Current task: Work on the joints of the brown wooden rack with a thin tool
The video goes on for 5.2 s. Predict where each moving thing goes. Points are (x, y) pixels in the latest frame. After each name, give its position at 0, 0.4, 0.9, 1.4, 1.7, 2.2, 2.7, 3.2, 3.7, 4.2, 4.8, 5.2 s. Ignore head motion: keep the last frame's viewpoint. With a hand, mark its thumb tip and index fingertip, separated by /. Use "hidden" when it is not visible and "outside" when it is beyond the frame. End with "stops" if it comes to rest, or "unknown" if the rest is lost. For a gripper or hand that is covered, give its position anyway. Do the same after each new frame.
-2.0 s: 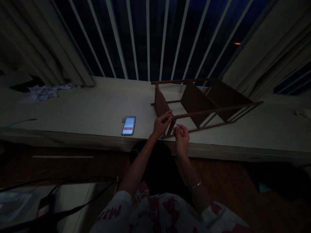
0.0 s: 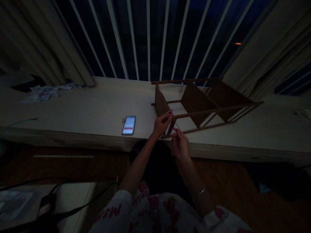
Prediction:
right hand: (179, 129)/(175, 130) (180, 127)/(176, 128) (180, 127)/(177, 128) (177, 129)/(176, 126) (178, 130)/(175, 124) (177, 127)/(173, 124) (176, 128)/(178, 123) (178, 129)/(180, 125) (178, 129)/(176, 126) stops

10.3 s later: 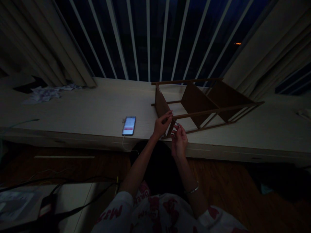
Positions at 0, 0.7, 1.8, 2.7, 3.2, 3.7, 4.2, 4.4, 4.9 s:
right hand: (181, 130)/(179, 125) (181, 129)/(178, 125) (182, 128)/(175, 127) (180, 129)/(179, 125) (179, 129)/(177, 125) (180, 129)/(175, 126) (178, 132)/(173, 126) (179, 131)/(173, 125) (179, 127)/(178, 125)

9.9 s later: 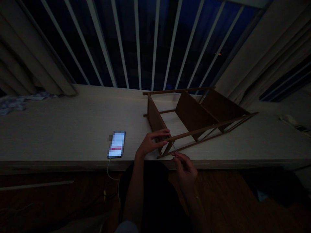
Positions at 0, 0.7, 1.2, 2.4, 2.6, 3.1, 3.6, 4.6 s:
right hand: (175, 159)/(174, 155) (181, 157)/(179, 155) (181, 157)/(179, 156) (180, 157)/(181, 154) (179, 156)/(182, 154) (181, 155)/(183, 155) (180, 154)/(181, 157) (181, 154)/(179, 155)

